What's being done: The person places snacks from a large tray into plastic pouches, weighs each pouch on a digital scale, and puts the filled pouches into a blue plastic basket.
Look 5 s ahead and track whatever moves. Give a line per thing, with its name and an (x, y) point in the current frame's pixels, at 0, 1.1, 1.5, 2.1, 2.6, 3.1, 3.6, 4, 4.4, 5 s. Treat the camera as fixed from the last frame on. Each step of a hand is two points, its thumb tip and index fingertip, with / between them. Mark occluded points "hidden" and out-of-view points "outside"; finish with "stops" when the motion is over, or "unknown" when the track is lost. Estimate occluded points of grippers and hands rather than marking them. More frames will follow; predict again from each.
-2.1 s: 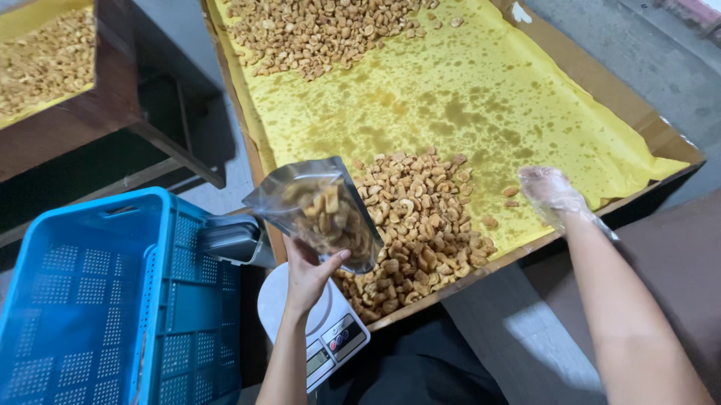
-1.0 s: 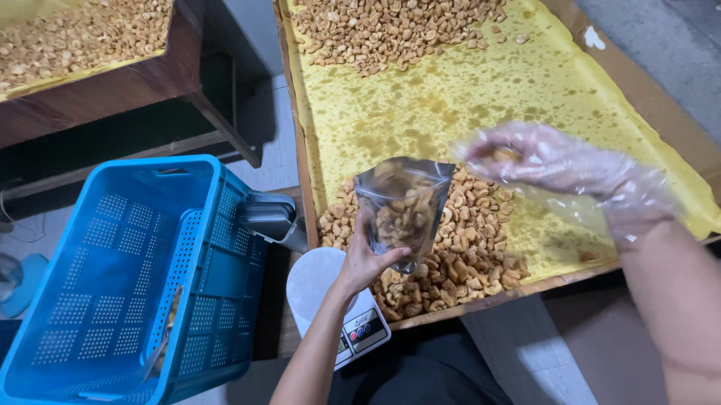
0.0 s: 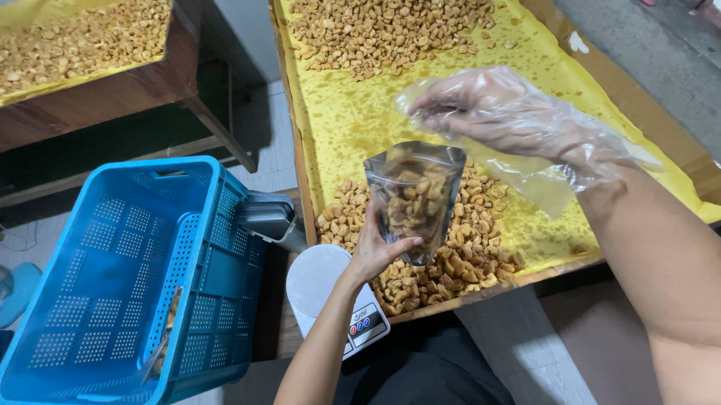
clear and silver plastic snack pouch: (415, 200) (384, 218) (402, 221) (398, 213) (366, 223) (369, 225) (399, 230) (395, 236) (380, 191) (377, 186)
left hand: (422, 244)/(383, 189) (396, 256)/(361, 217) (409, 257)/(375, 214) (408, 255)/(371, 209) (380, 261)/(345, 221) (383, 262)/(348, 222) (405, 267)/(373, 223) (406, 266)/(369, 217) (397, 230)/(357, 190) (363, 168)/(345, 101)
right hand: (429, 131)/(415, 110) (446, 226)/(442, 231) (420, 185)/(416, 154) (472, 132)/(474, 117) (464, 207)/(457, 204) (458, 215)/(454, 209) (426, 199)/(416, 184) (400, 205)/(402, 203) (445, 242)/(427, 238) (419, 232)/(402, 219)

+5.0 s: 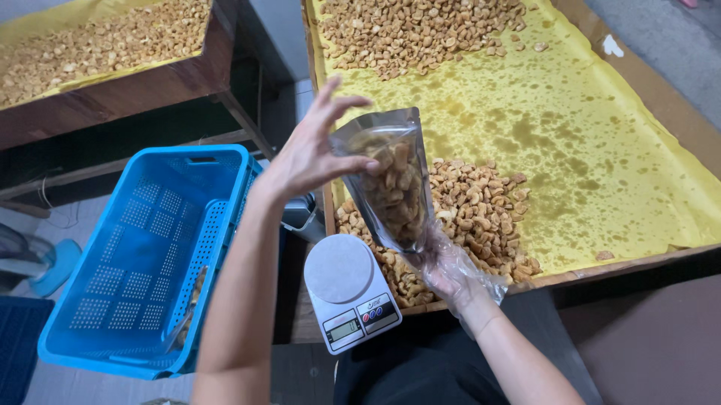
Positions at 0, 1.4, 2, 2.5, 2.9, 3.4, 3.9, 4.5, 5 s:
clear and silver plastic snack pouch: (391, 180) (412, 221) (416, 220) (417, 221) (415, 232) (415, 219) (403, 190) (388, 246) (416, 347)
left hand: (377, 160)/(363, 95) (405, 218)/(398, 216) (405, 225)/(398, 222) (407, 231)/(401, 225) (412, 231)/(408, 223) (403, 220)/(400, 217) (390, 159)/(386, 154) (372, 214)/(359, 209) (394, 280)/(384, 272)
right hand: (431, 228)/(415, 215) (487, 219)/(487, 212) (506, 187)/(502, 185) (458, 197)/(466, 194) (414, 200)/(407, 196) (459, 187)/(454, 174) (448, 224)/(419, 216) (483, 252)/(447, 231) (408, 278)/(400, 269)

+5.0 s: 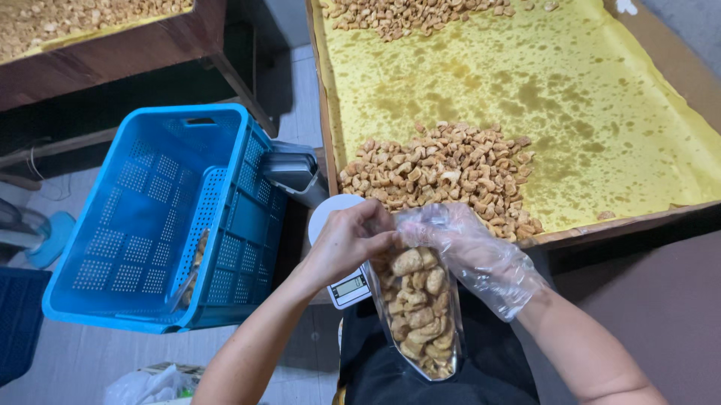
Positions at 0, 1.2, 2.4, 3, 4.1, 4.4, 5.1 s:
clear and silver plastic snack pouch: (417, 298) (401, 292) (189, 206) (207, 221) hidden hidden hidden
clear and silver plastic snack pouch: hidden hidden hidden hidden (274, 177) (365, 166) (438, 222)
left hand: (395, 238)/(385, 230) (347, 252)/(349, 243) (180, 207)/(178, 190) (198, 202)/(179, 195) (272, 187)/(277, 186) (375, 192)/(372, 192) (453, 217)/(454, 232)
right hand: (408, 233)/(401, 227) (409, 226)/(403, 232) (422, 192)/(429, 183) (431, 200)/(433, 194) (449, 220)/(450, 208) (449, 212)/(457, 189) (440, 183)/(437, 156)

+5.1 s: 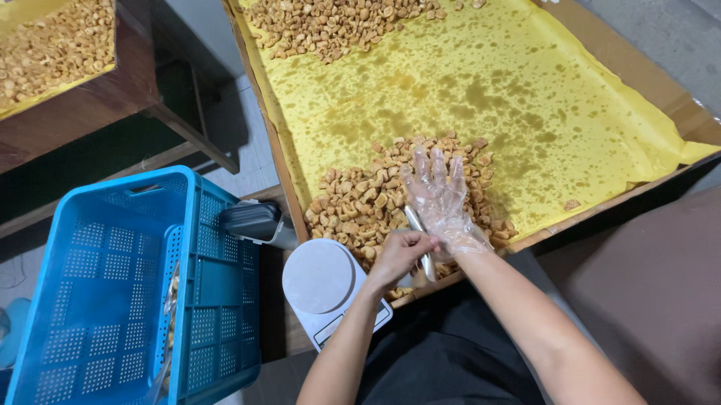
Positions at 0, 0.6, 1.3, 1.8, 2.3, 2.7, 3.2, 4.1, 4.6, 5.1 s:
clear and silver plastic snack pouch: (420, 245) (425, 278) (348, 166) (388, 205) (400, 175) (394, 176) (380, 183) (397, 200) (391, 213) (403, 213)
left hand: (434, 239)/(438, 252) (436, 240)/(432, 259) (350, 227)/(339, 191) (410, 237)/(403, 243) (392, 213)/(392, 202) (395, 214)/(404, 196) (378, 222)/(364, 183) (329, 208)/(329, 198) (346, 206)/(347, 205) (343, 210)/(349, 213)
right hand: (415, 199)/(406, 174) (413, 196)/(410, 173) (439, 210)/(439, 196) (406, 230)/(404, 229) (399, 211)/(394, 212) (406, 203)/(404, 203) (391, 205)/(394, 211) (438, 208)/(444, 195) (430, 222)/(422, 228) (447, 212)/(448, 206)

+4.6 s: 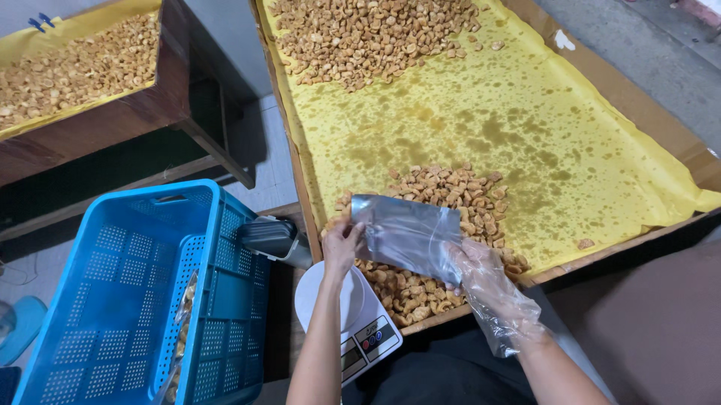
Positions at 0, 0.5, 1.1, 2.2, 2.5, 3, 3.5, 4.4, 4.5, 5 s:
clear and silver plastic snack pouch: (407, 235) (419, 236) (395, 219) (343, 220) (348, 223) (402, 221) (403, 224) (373, 229) (369, 228) (364, 220)
handful of golden snack pieces: hidden hidden hidden hidden hidden (421, 172) (399, 165) hidden hidden hidden
left hand: (361, 225)/(361, 224) (358, 229)/(364, 232) (372, 239)/(377, 232) (328, 232)/(327, 198) (331, 237)/(332, 203) (390, 226)/(394, 196) (397, 215)/(394, 192) (359, 245)/(360, 207) (358, 244)/(357, 208) (349, 235)/(349, 199)
right hand: (447, 248)/(438, 253) (465, 240)/(464, 233) (399, 233)/(395, 214) (419, 248)/(419, 226) (416, 254)/(412, 240) (420, 146)/(403, 145) (388, 176)/(386, 157) (436, 195)/(464, 158) (425, 207)/(444, 171) (421, 221)/(418, 221)

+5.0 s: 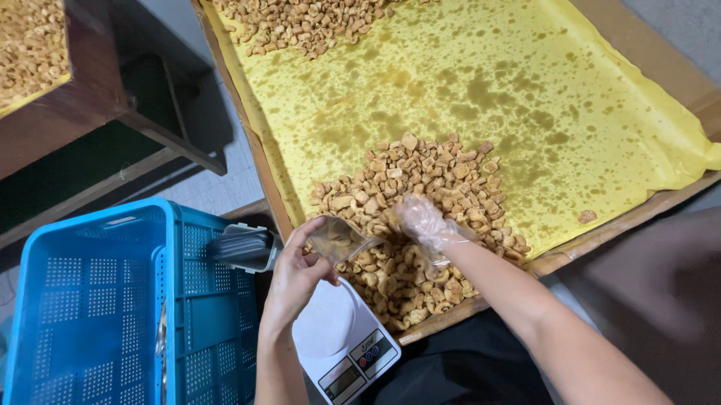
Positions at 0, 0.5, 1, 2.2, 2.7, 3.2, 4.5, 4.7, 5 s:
clear and silver plastic snack pouch: (341, 241) (376, 219) (381, 216) (372, 229) (356, 226) (356, 234) (374, 218) (378, 215) (369, 222)
handful of golden snack pieces: (401, 214) (390, 185) (375, 136) (373, 168) hidden hidden hidden hidden hidden
left hand: (326, 262)/(321, 218) (370, 222)/(359, 189) (365, 214)/(360, 178) (358, 233)/(361, 194) (337, 250)/(338, 200) (337, 245)/(339, 206) (362, 209)/(362, 172) (363, 214)/(360, 176) (351, 233)/(349, 189)
right hand: (407, 215)/(404, 214) (397, 196)/(360, 178) (352, 152)/(342, 138) (356, 193)/(341, 144) (450, 151)/(450, 128) (421, 222)/(434, 205) (354, 140)/(353, 141) (344, 177)/(341, 168) (415, 217)/(417, 189)

